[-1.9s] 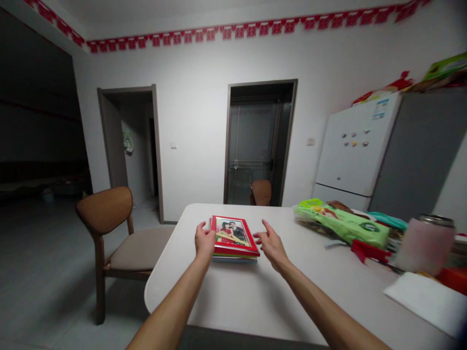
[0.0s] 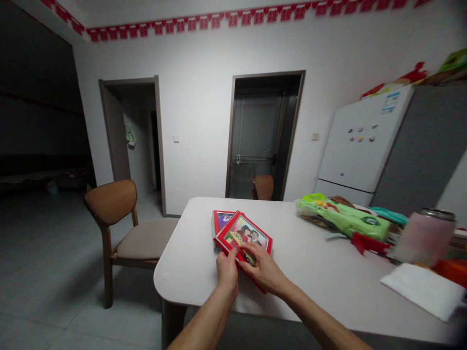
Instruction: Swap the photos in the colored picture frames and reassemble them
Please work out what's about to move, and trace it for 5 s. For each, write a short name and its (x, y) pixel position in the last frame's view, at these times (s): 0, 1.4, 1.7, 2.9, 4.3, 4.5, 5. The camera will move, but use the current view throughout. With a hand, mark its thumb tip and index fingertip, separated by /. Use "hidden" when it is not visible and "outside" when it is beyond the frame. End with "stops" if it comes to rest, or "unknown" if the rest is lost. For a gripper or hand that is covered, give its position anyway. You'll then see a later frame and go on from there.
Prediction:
red picture frame: (244, 244) (252, 295) (249, 292) (244, 288) (249, 295) (249, 295) (250, 288)
brown backing board with stand: hidden (253, 296) (251, 294) (240, 289) (230, 278) (205, 278) (194, 283)
taped photo of couple in red dress and dark suit: (245, 239) hidden hidden hidden hidden (246, 291) (248, 287)
left hand: (239, 245)/(239, 243) outside/(263, 310) outside/(237, 302) outside/(236, 300) (219, 283)/(217, 265) (191, 277)/(191, 264) (177, 283)/(177, 264)
right hand: (242, 260)/(238, 248) (275, 289)/(266, 277) (268, 281)/(262, 280) (239, 260)/(237, 258) (237, 280)/(232, 266) (242, 273)/(239, 259) (273, 282)/(271, 265)

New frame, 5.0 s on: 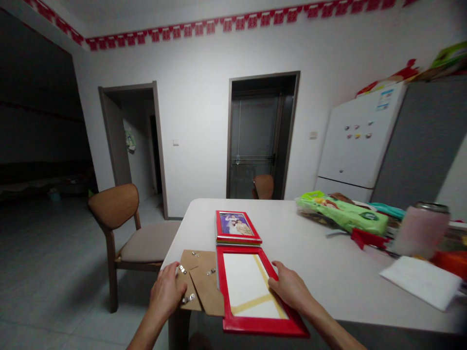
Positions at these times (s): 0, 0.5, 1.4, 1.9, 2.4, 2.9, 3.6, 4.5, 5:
red picture frame: (252, 284) (259, 285) (269, 293) (261, 288) (257, 285) stops
brown backing board with stand: (198, 280) (192, 280) (192, 280) (192, 280) (192, 280) (192, 280) (193, 280) (255, 283) (269, 276)
taped photo of couple in red dress and dark suit: (250, 284) (253, 276) (229, 283) (219, 270) (251, 272) (257, 278) (251, 285) (249, 287) (248, 288)
white backing sheet: hidden hidden hidden hidden hidden hidden hidden (212, 288) (210, 271)
left hand: (182, 282)/(181, 264) (284, 314)/(283, 279) (205, 298)/(206, 283) (215, 291)/(226, 273) (234, 276)/(231, 261) (246, 324)/(244, 292) (211, 330)/(214, 285) (259, 323)/(253, 287) (208, 300)/(218, 282)
right hand: (275, 278)/(273, 262) (275, 269)/(277, 250) (287, 279)/(285, 270) (270, 269)/(266, 257) (267, 266)/(261, 259) (267, 261)/(257, 259) (250, 266)/(248, 257) (282, 306)/(268, 289) (296, 293)/(285, 278)

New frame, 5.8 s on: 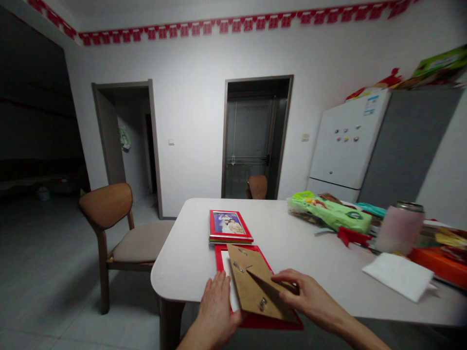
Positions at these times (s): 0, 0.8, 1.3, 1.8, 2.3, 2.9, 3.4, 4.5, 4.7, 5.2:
red picture frame: (248, 282) (245, 280) (246, 279) (246, 279) (244, 282) (242, 286) (246, 292) (303, 261) (319, 270) (310, 268)
brown backing board with stand: (255, 281) (244, 277) (245, 278) (245, 277) (239, 276) (234, 284) (243, 289) hidden hidden hidden
taped photo of couple in red dress and dark suit: hidden hidden hidden hidden hidden hidden hidden (303, 258) (317, 268) (308, 265)
left hand: (244, 311)/(232, 276) (246, 327)/(245, 304) (246, 326)/(241, 293) (242, 324)/(240, 295) (239, 327)/(239, 301) (238, 337)/(235, 299) outside/(238, 304) (286, 271)/(274, 250) (299, 288)/(302, 280) (294, 296)/(290, 269)
right hand: (282, 293)/(269, 281) (263, 298)/(253, 283) (261, 273)/(257, 276) (252, 314)/(242, 311) (234, 278)/(227, 276) (230, 265)/(227, 265) (236, 250)/(238, 256) (323, 265)/(311, 260) (338, 268)/(328, 263) (315, 253)/(309, 247)

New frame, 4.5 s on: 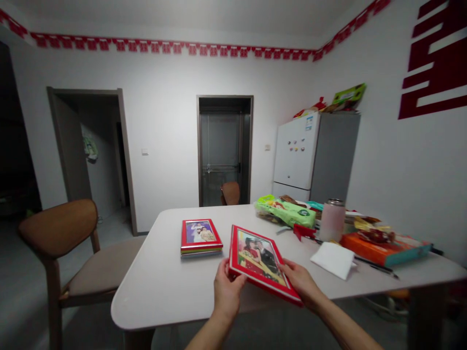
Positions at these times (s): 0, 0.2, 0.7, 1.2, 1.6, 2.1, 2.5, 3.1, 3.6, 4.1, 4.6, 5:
red picture frame: (260, 262) (275, 268) (268, 267) stops
red picture frame: (201, 233) (201, 233) (201, 233) (199, 239) (209, 266) (207, 294) (208, 299) (203, 298) (202, 299) (201, 297) stops
taped photo of couple in red dress and dark suit: (260, 259) (273, 266) (267, 265) (270, 267) stops
purple wedding photo: (200, 232) (200, 232) (200, 232) (199, 238) (212, 264) hidden hidden hidden hidden hidden hidden hidden
left hand: (245, 274)/(236, 256) (258, 288)/(260, 280) (255, 297)/(252, 271) (194, 257)/(194, 257) (202, 266)/(201, 257) (227, 330)/(233, 308) (236, 336)/(236, 313) outside/(200, 316) outside/(199, 315) outside/(198, 307) outside/(199, 307) outside/(201, 309)
right hand: (276, 263)/(269, 260) (290, 263)/(284, 260) (272, 252)/(268, 247) (204, 257)/(201, 252) (213, 252)/(214, 243) (226, 284)/(219, 278) (230, 290)/(224, 284) (223, 281)/(220, 283) (212, 325)/(201, 322) unknown

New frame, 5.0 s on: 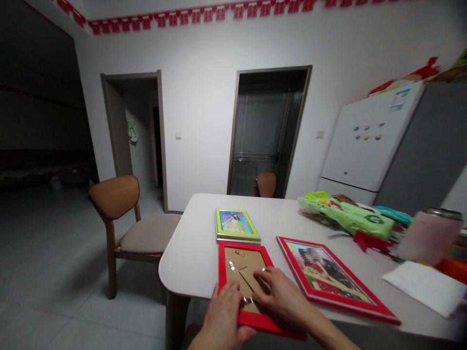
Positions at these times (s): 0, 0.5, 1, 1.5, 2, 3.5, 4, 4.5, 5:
red picture frame: (252, 284) (255, 285) (255, 285) (255, 285) (264, 279) (262, 286) stops
brown backing board with stand: (250, 278) (244, 272) (196, 269) (193, 269) stops
cream insert card with small picture: hidden (259, 307) (255, 295) (251, 280) (260, 273) hidden (242, 266) (261, 278) (258, 281)
left hand: (251, 339)/(244, 294) (230, 280)/(226, 260) (181, 267)/(183, 256) (211, 278)/(214, 262) (286, 311)/(263, 264) (226, 304)/(228, 274) (232, 261)/(231, 251) (239, 302)/(236, 274) (240, 310)/(238, 278)
right hand: (254, 285)/(251, 271) (253, 277)/(247, 264) (256, 296)/(250, 289) (261, 272)/(259, 262) (278, 262)/(277, 247) (236, 269)/(228, 258) (253, 259)/(244, 255) unknown

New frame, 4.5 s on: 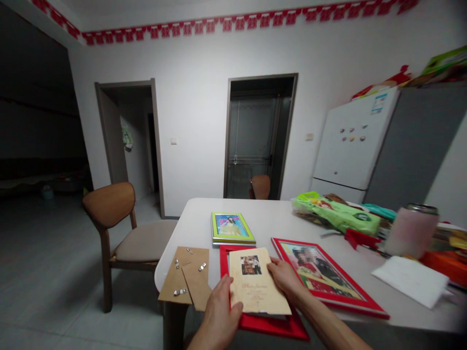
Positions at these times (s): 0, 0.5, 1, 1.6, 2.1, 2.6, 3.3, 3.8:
brown backing board with stand: (187, 277) (187, 277) (188, 273) (252, 282) (252, 281) (251, 281) (250, 279) (249, 277)
left hand: (236, 306)/(232, 278) (237, 315)/(234, 283) (175, 303)/(180, 277) (252, 321)/(249, 290) (255, 324)/(246, 293) (257, 334)/(243, 289) (256, 334)/(242, 290) (259, 337)/(249, 290)

